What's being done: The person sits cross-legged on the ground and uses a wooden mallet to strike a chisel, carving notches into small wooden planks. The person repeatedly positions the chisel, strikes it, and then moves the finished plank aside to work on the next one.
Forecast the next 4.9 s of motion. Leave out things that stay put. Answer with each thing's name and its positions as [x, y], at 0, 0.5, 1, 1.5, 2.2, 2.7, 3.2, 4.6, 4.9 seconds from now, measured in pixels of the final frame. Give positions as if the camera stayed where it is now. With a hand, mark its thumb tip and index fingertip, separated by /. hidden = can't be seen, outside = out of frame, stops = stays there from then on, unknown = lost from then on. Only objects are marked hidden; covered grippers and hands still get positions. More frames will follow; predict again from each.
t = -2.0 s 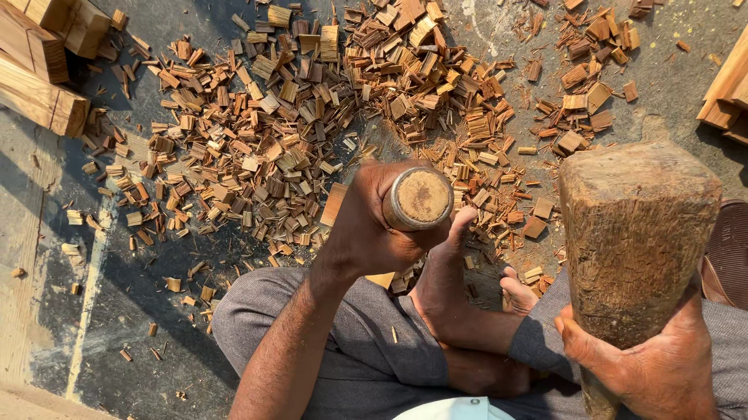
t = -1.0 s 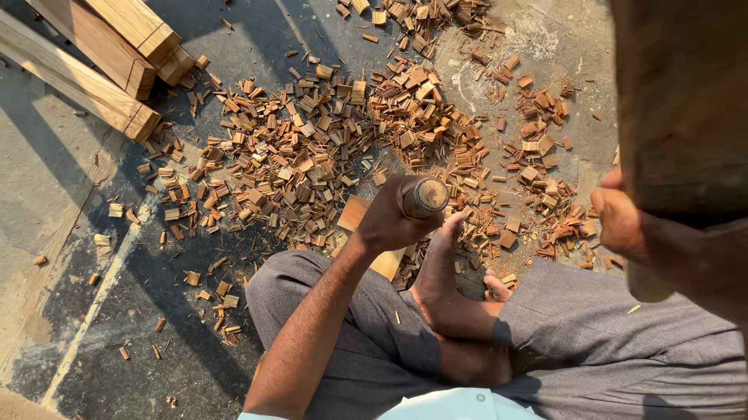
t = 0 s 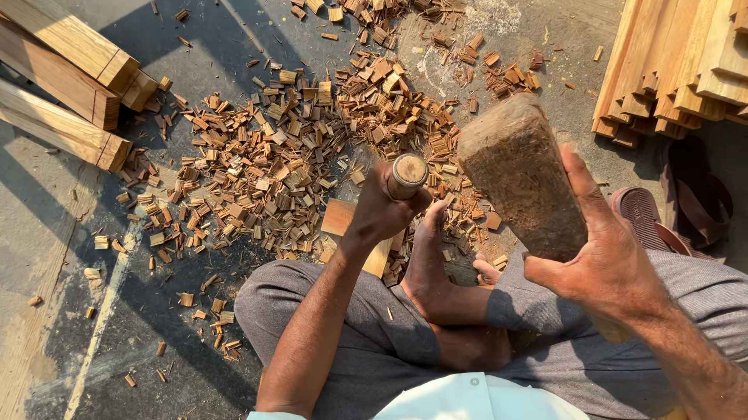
wooden mallet: [532, 192] [465, 212] [549, 169] [467, 187] [434, 197] [471, 190] hidden [514, 296] [514, 296]
wood-handled chisel with teal blade: [404, 178] [365, 219] [416, 222] [378, 204] [366, 192] [359, 185] [468, 138] [478, 157] [483, 162]
light plank with notched ends: [376, 258] [376, 258] [376, 258] [376, 258] [376, 258] [376, 258] [370, 219] [363, 239] [363, 219]
left hand: [431, 195]/[417, 197] [429, 225]/[417, 206] [434, 231]/[423, 228] [420, 219]/[413, 207] [409, 220]/[396, 202] [396, 191]/[381, 192] [421, 184]/[438, 184] [435, 259]/[455, 238] [263, 319]/[263, 303]
right hand: [533, 263]/[571, 145] [494, 284]/[504, 192] [531, 271]/[627, 135] [496, 258]/[534, 142] [475, 257]/[513, 148] [451, 234]/[468, 182] [451, 172]/[442, 170] [465, 190]/[454, 186] [472, 195]/[459, 189]

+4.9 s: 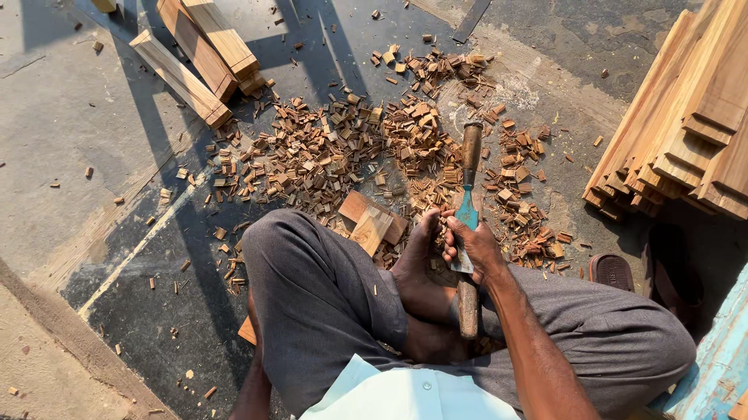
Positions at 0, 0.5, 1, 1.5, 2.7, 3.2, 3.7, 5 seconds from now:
wooden mallet: [467, 303] [447, 265] [477, 279] [487, 274] [543, 106] [502, 207] [481, 276] [596, 259]
wood-handled chisel with teal blade: [467, 196] [370, 144] [386, 155] [396, 153] [393, 168] [366, 167] [399, 170] [413, 158]
left hand: [265, 271]/[269, 262] [408, 150]/[400, 156] [401, 166]/[398, 150] [409, 164]/[403, 158] [407, 178]/[404, 175] [392, 159]/[385, 161] [422, 176]/[412, 176] [425, 174]/[420, 172]
right hand: [454, 218]/[446, 214] [422, 237]/[451, 192] [465, 253]/[467, 253] [467, 263]/[459, 263] [474, 134]/[497, 20] [481, 234]/[512, 184] [449, 282]/[461, 268] [547, 218]/[601, 173]

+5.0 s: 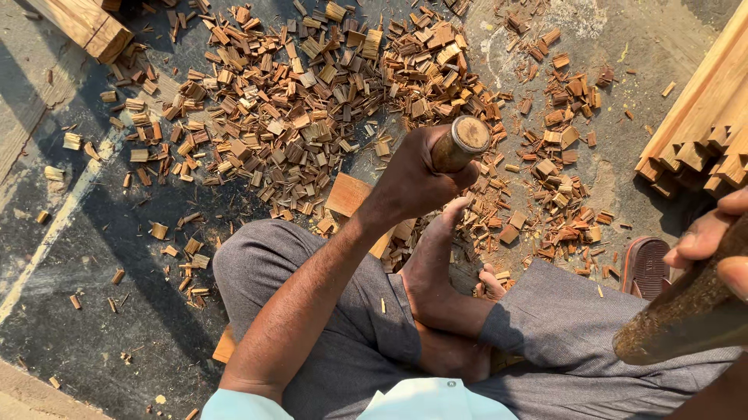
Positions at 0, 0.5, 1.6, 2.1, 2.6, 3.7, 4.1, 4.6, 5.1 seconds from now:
wooden mallet: [695, 303] outside [702, 193] [633, 207] [545, 99] [533, 102] [591, 133] [487, 201] [743, 182]
wood-handled chisel with teal blade: [458, 146] [457, 173] [428, 174] [464, 126] [462, 132] [427, 113] [408, 162] [350, 219] [379, 186]
left hand: [475, 173]/[469, 169] [472, 201]/[470, 181] [468, 186]/[453, 187] [484, 145]/[470, 142] [475, 152]/[468, 141] [450, 138]/[445, 123] [437, 184]/[424, 178] [386, 189]/[373, 192] [408, 207]/[395, 198]
right hand: [653, 257]/[742, 194] [628, 245]/[689, 100] [593, 263]/[628, 228] [603, 271]/[604, 239] [553, 174]/[576, 59] [533, 182]/[548, 96] [557, 223]/[641, 92] [513, 275]/[541, 167] [565, 318]/[742, 181]

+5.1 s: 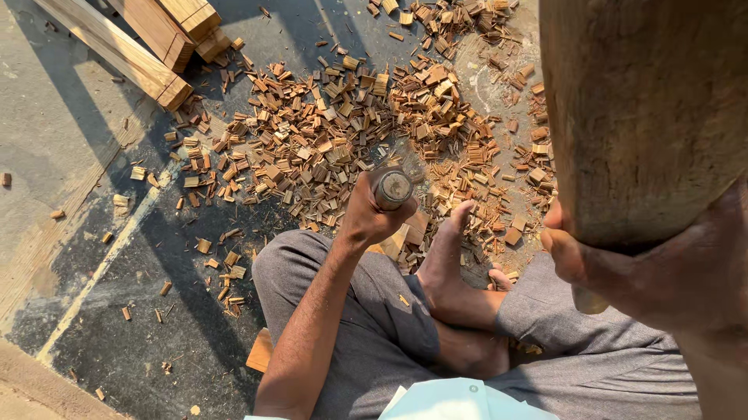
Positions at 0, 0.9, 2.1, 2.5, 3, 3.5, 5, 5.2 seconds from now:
wooden mallet: [637, 128] [531, 236] stops
wood-handled chisel with teal blade: [392, 190] [462, 181] [514, 159] [522, 197] stops
light plank with notched ends: [392, 243] [392, 243] [404, 236] [378, 136] [403, 209] [391, 200] outside outside
left hand: [417, 205]/[406, 200] [423, 183]/[399, 177] [470, 221]/[458, 216] [356, 134]/[336, 110] [317, 145]/[327, 136] [328, 164]/[324, 152] [352, 196]/[360, 185] [352, 191]/[361, 180]
right hand: [549, 266]/[643, 132] [472, 220]/[475, 188] [513, 180]/[519, 160] [413, 258]/[442, 179] [513, 276]/[486, 215] [493, 261]/[519, 208] outside outside

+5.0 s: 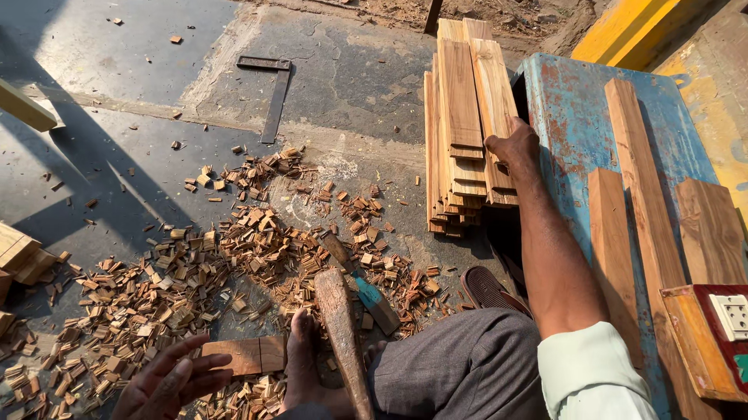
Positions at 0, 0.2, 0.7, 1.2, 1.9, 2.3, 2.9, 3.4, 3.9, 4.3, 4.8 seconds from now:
light plank with notched ends: [496, 111] [497, 116] [424, 110] stops
pale streaked plank: outside outside outside outside outside outside [26, 399] [26, 399] [26, 399] [26, 399] [34, 335]
reddish-brown plank: outside outside outside outside outside outside outside outside [19, 295] [76, 322] [31, 309]
yellowish plank with scored ends: [14, 247] [14, 247] [14, 247] [14, 247] [14, 247] [14, 247] outside outside [124, 242] stops
yellowish plank with scored ends: [35, 266] [35, 266] [35, 266] [35, 266] [35, 266] [35, 266] [35, 266] outside [118, 247] stops
left hand: [186, 353]/[203, 336] [193, 347]/[210, 330] [173, 376]/[184, 360] outside outside outside outside outside outside outside outside
right hand: [481, 139]/[507, 114] [483, 132]/[517, 108] [454, 297]/[412, 272] unknown

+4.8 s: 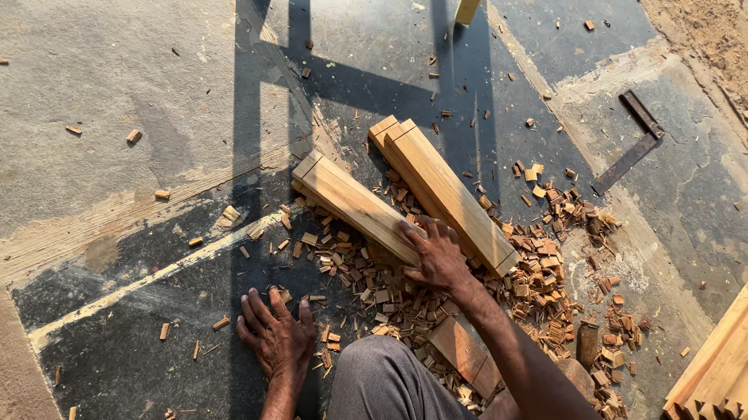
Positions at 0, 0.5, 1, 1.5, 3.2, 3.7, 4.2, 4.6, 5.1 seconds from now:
wooden mallet: [573, 383] [573, 383] [573, 383] [573, 383] [573, 383] [573, 383] [573, 383] outside outside
wood-handled chisel with teal blade: [588, 344] [588, 344] [588, 344] [588, 344] [568, 377] [575, 367] [589, 349] [564, 391] [562, 382]
pale streaked plank: [365, 210] [380, 174] [400, 203] stops
yellowish plank with scored ends: [452, 197] [452, 197] [459, 216] [465, 383] [424, 345] outside stops
left hand: [301, 305]/[270, 289] [302, 304]/[270, 288] [300, 291]/[268, 278] [355, 339]/[356, 312] outside [484, 346]/[482, 311] [620, 384]/[607, 342] [613, 407]/[576, 391] [599, 397]/[563, 384]
right hand: [404, 274]/[399, 223] [391, 230]/[405, 193] [469, 237]/[470, 224] [473, 403]/[443, 355] [559, 349]/[570, 336] unknown

